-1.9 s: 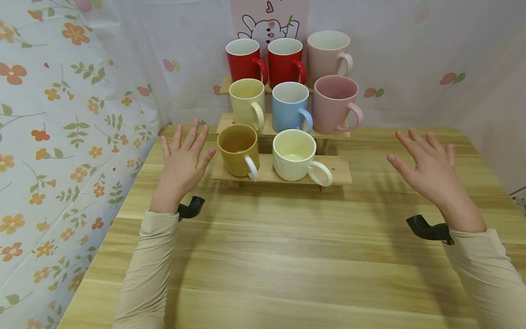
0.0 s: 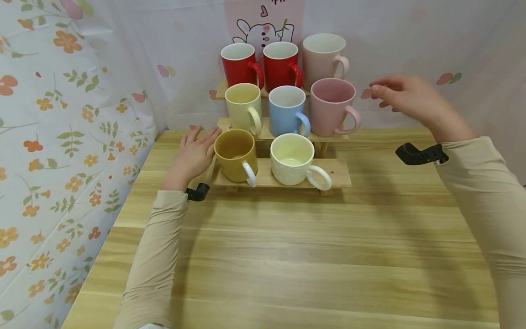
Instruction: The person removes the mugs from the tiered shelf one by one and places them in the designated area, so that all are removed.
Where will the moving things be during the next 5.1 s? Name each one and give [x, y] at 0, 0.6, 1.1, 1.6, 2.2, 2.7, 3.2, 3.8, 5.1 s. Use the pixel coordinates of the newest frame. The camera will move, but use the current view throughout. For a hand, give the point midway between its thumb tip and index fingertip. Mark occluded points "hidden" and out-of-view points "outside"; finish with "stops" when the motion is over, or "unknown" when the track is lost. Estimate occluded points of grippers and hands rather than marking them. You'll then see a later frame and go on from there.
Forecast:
pale pink mug: [323, 58] [323, 58] [323, 58] [323, 57] [334, 54] [360, 54] [377, 61] [373, 90] [349, 125]
right hand: [374, 85] [361, 66] [348, 63] [341, 66] [354, 64] [382, 64] [396, 70] [386, 100] [357, 131]

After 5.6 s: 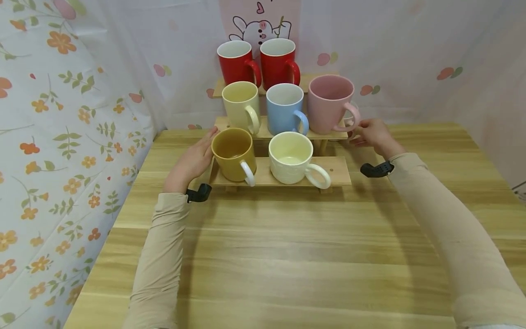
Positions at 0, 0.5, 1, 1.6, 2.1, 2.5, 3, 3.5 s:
right hand: [352, 129] [363, 120] [368, 105] [366, 81] [359, 59] [341, 54] [319, 50] [304, 56]

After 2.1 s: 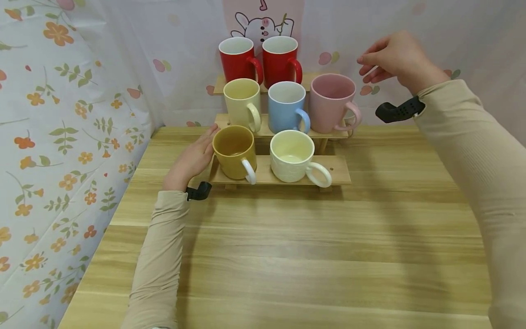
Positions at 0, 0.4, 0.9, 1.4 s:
right hand: [362, 59] [344, 53] [322, 49] [307, 55]

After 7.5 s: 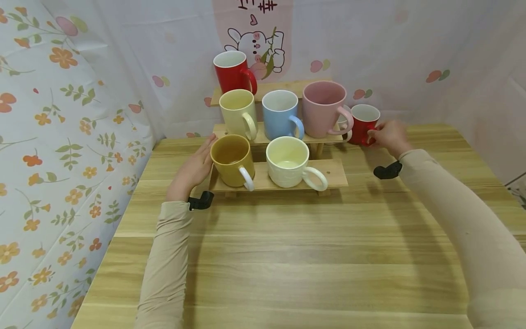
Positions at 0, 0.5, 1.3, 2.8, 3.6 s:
right hand: [373, 135] [372, 137] [382, 108] [315, 63] [276, 67]

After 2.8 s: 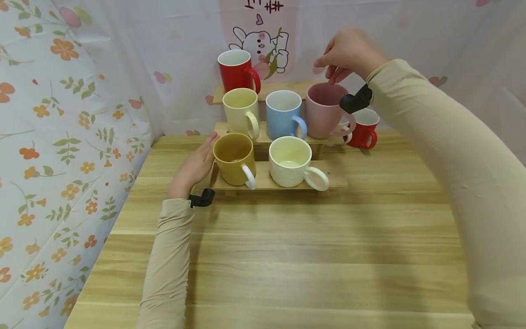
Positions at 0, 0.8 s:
right hand: [320, 64] [281, 68]

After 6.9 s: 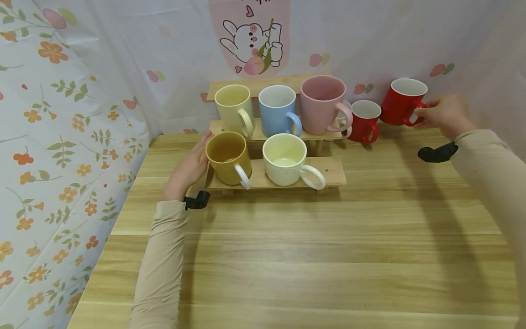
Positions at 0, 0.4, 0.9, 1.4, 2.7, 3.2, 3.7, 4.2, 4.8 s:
red mug with white inside: [403, 101] [396, 110] [394, 116] [392, 119] [397, 115] stops
right hand: [418, 113] [412, 120] [405, 127] [402, 132] [413, 129] [407, 126] [391, 127] [372, 123] [356, 116]

